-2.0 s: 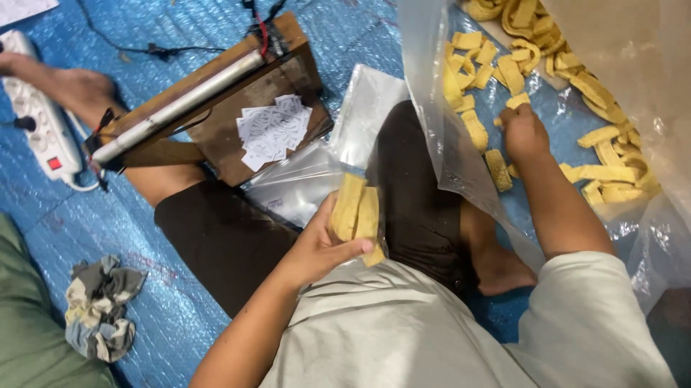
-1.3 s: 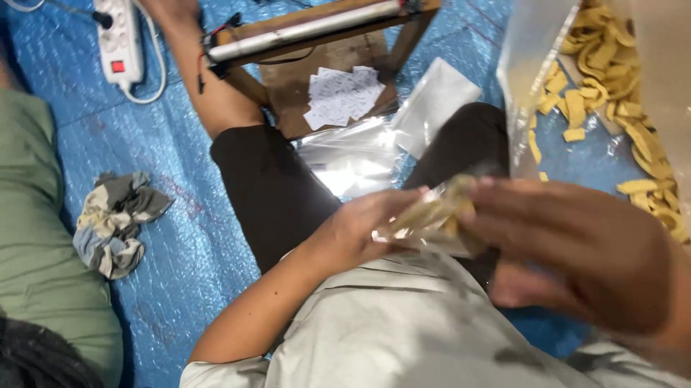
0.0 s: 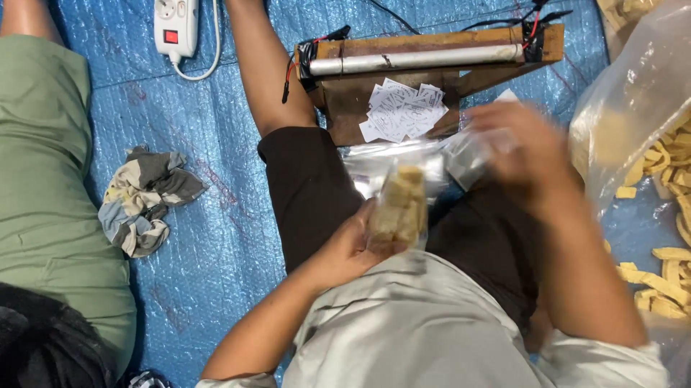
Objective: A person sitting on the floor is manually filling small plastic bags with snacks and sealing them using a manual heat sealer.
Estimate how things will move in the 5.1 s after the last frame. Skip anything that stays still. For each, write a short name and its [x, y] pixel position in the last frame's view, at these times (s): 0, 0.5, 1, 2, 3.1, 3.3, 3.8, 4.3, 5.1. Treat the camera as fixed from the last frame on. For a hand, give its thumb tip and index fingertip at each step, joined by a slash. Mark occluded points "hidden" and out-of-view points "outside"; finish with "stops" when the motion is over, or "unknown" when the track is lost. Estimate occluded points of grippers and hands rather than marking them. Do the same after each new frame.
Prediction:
small clear plastic snack bag: [399, 205] [441, 297] [428, 279] [340, 246] [427, 143] [433, 144] [435, 141] [453, 137] [441, 242]
white printed paper label: [491, 140] hidden hidden [342, 257] [434, 168] [437, 167] [439, 160] hidden hidden
left hand: [393, 252]/[396, 203] [401, 331]/[417, 268] [430, 365]/[420, 246] [325, 281]/[322, 271] [397, 108]/[400, 104] [393, 96]/[398, 97] [395, 94]/[398, 91] [420, 126]/[418, 129] [475, 271]/[439, 208]
right hand: [503, 134]/[488, 126] outside/[513, 324] [465, 298]/[461, 292] [384, 272]/[380, 265] [487, 98]/[486, 97] [487, 93]/[484, 92] [489, 87]/[487, 87] [541, 114]/[535, 116] [446, 292]/[458, 215]

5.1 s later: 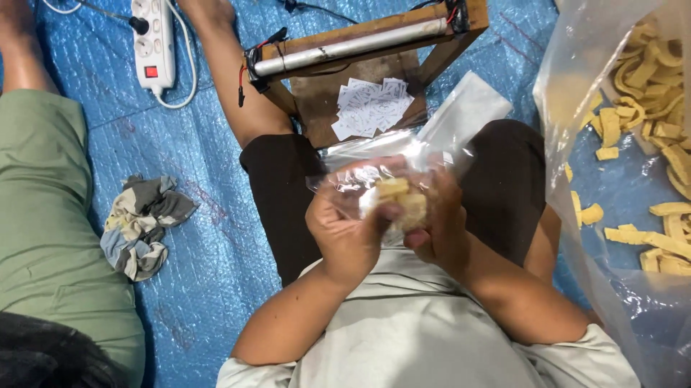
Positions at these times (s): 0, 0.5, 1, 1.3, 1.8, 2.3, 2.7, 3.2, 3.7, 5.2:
small clear plastic snack bag: hidden hidden hidden [438, 220] [431, 255] [461, 253] [435, 174] [424, 177] [434, 194] [415, 225]
handful of yellow snack strips: hidden hidden hidden hidden hidden hidden hidden [534, 113] [539, 108] [438, 222]
left hand: [405, 203]/[375, 157] [398, 205]/[391, 197] [389, 170]/[388, 176] [421, 211]/[437, 220] [451, 277]/[446, 247] [475, 266]/[466, 264] [409, 175]/[404, 155] [406, 178]/[403, 144] [417, 193]/[425, 174] [413, 206]/[422, 197]
right hand: [408, 245]/[413, 173] [569, 87]/[530, 83] [457, 206]/[468, 172] [454, 226]/[453, 202] [573, 204]/[557, 196] [445, 266]/[467, 253] [589, 124]/[596, 109] [514, 126]/[546, 92] [520, 125]/[548, 85] [433, 249]/[450, 218]

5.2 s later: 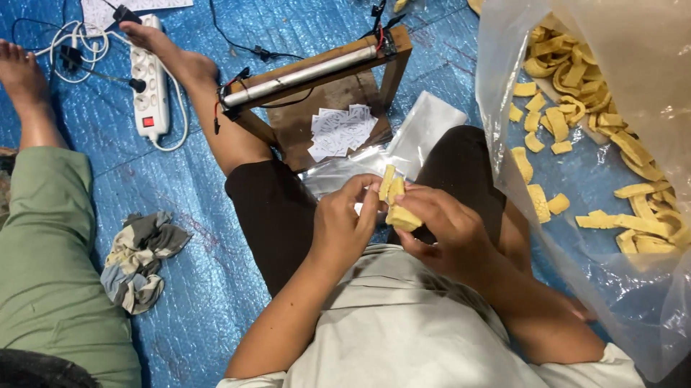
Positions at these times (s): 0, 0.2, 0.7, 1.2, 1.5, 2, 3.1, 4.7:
small clear plastic snack bag: [378, 207] [385, 207] [390, 199] [385, 202] [354, 185] [332, 199] [398, 178] [387, 234]
handful of yellow snack strips: [396, 202] [399, 199] [406, 187] [380, 200] [353, 183] [334, 205] [399, 186] [373, 245]
curved yellow snack piece: hidden hidden hidden hidden hidden hidden [531, 154] [402, 227]
left hand: [374, 189]/[382, 183] [375, 197]/[386, 189] [375, 186]/[387, 172] [365, 195]/[376, 174] [378, 203]/[338, 147] [345, 224]/[343, 191] [404, 195]/[407, 187] [369, 280]/[362, 217]
right hand: [396, 226]/[404, 196] [396, 226]/[402, 188] [398, 214]/[409, 177] [393, 212]/[387, 201] [378, 195]/[376, 193] [401, 189]/[397, 178] [531, 157]/[540, 152] [422, 266]/[410, 260]

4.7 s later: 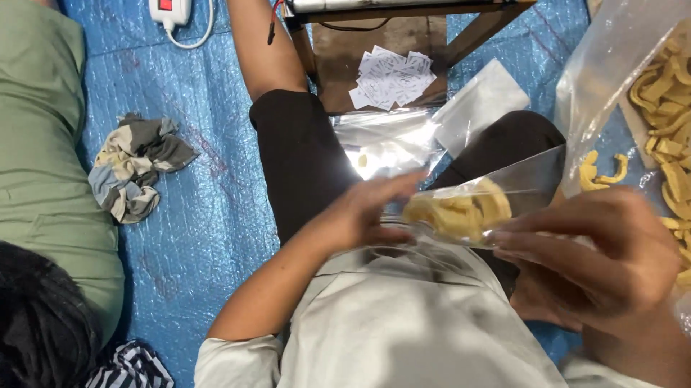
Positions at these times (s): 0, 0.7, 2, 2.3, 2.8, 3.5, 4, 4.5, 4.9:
small clear plastic snack bag: [470, 205] [339, 150] [333, 142] [345, 145] [389, 183] [348, 185] [339, 186] [342, 177] [364, 134]
handful of yellow snack strips: [448, 213] [342, 172] [341, 158] [350, 162] [351, 191] [338, 182] [330, 177] [334, 173] [364, 134]
curved yellow snack piece: [492, 202] [335, 122] [337, 123] [349, 123] [386, 170] hidden hidden hidden hidden
left hand: [408, 246]/[424, 178] [350, 181]/[349, 151] [349, 180]/[343, 141] [353, 167]/[350, 143] [359, 223]/[374, 162] [363, 233]/[349, 161] [313, 204]/[313, 190] [303, 203]/[303, 197] [331, 145]/[334, 138]
right hand: [503, 249]/[498, 240] [374, 176]/[362, 166] [408, 110]/[416, 93] [411, 105]/[418, 90] [425, 169]/[435, 156] [385, 198]/[368, 190] [390, 208]/[392, 194] [406, 191]/[392, 183] [406, 142]/[416, 140]

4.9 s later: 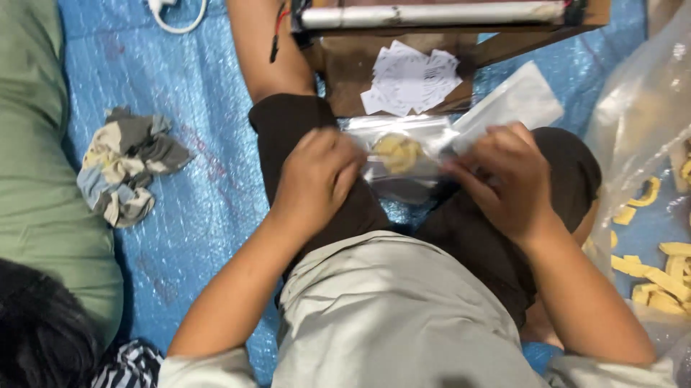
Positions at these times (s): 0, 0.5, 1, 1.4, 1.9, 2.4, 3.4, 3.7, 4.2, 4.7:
small clear plastic snack bag: [397, 154] [457, 97] [456, 93] [458, 95] [459, 161] [411, 215] hidden hidden hidden hidden
white printed paper label: hidden [452, 107] [452, 103] [452, 108] [441, 170] [426, 253] hidden hidden hidden hidden
handful of yellow snack strips: [397, 153] [451, 120] [451, 115] [452, 118] [442, 161] [416, 227] hidden hidden hidden hidden
left hand: [357, 167]/[361, 159] [425, 34]/[428, 35] [424, 33]/[425, 32] [424, 41]/[426, 39] [424, 179]/[417, 178] [440, 267]/[365, 136] [371, 186]/[375, 143] [520, 365]/[547, 318] [492, 353]/[516, 318] [486, 295]/[497, 249]
right hand: [446, 164]/[459, 163] [538, 36]/[535, 35] [533, 31]/[531, 30] [540, 37]/[540, 36] [575, 109]/[560, 112] [400, 267]/[441, 174] [438, 151]/[436, 140] [425, 164]/[432, 148] [434, 134]/[440, 130] [510, 273]/[544, 257]

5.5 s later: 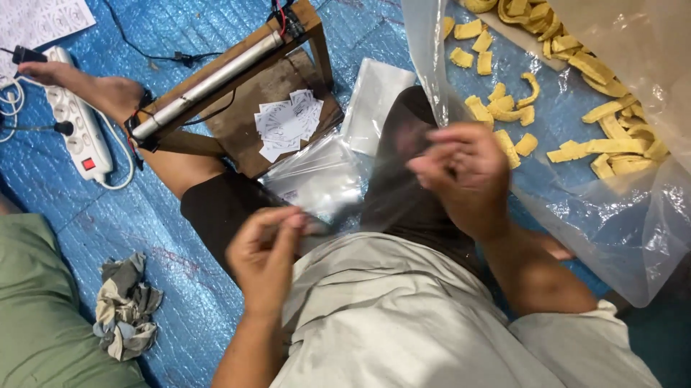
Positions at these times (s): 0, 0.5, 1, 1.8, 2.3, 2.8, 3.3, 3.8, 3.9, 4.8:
small clear plastic snack bag: [362, 194] [378, 229] [303, 182] [345, 169] [335, 199] [340, 193] [284, 199] [275, 185] [286, 181] [295, 186]
handful of yellow snack strips: [480, 112] [480, 112] [479, 127] [515, 113] [365, 188] [345, 198] [278, 197] [265, 183] [274, 180] [304, 189]
small yellow snack piece: hidden hidden hidden hidden hidden [337, 154] [337, 154] [315, 141] [294, 162] hidden
left hand: [312, 222]/[310, 219] [378, 229]/[360, 198] [249, 197]/[247, 172] [349, 182]/[353, 179] [321, 190]/[334, 177] [326, 200]/[336, 181] [253, 199]/[264, 189] [254, 194]/[263, 177] [265, 188]/[274, 172] [331, 215]/[311, 176]
right hand: [421, 163]/[435, 138] [397, 215]/[399, 217] [481, 138]/[480, 108] [524, 116]/[536, 78] [376, 199]/[385, 163] [361, 197]/[347, 198] [349, 111]/[347, 114] [317, 155]/[318, 138] [296, 173]/[308, 161] [536, 113]/[551, 101]

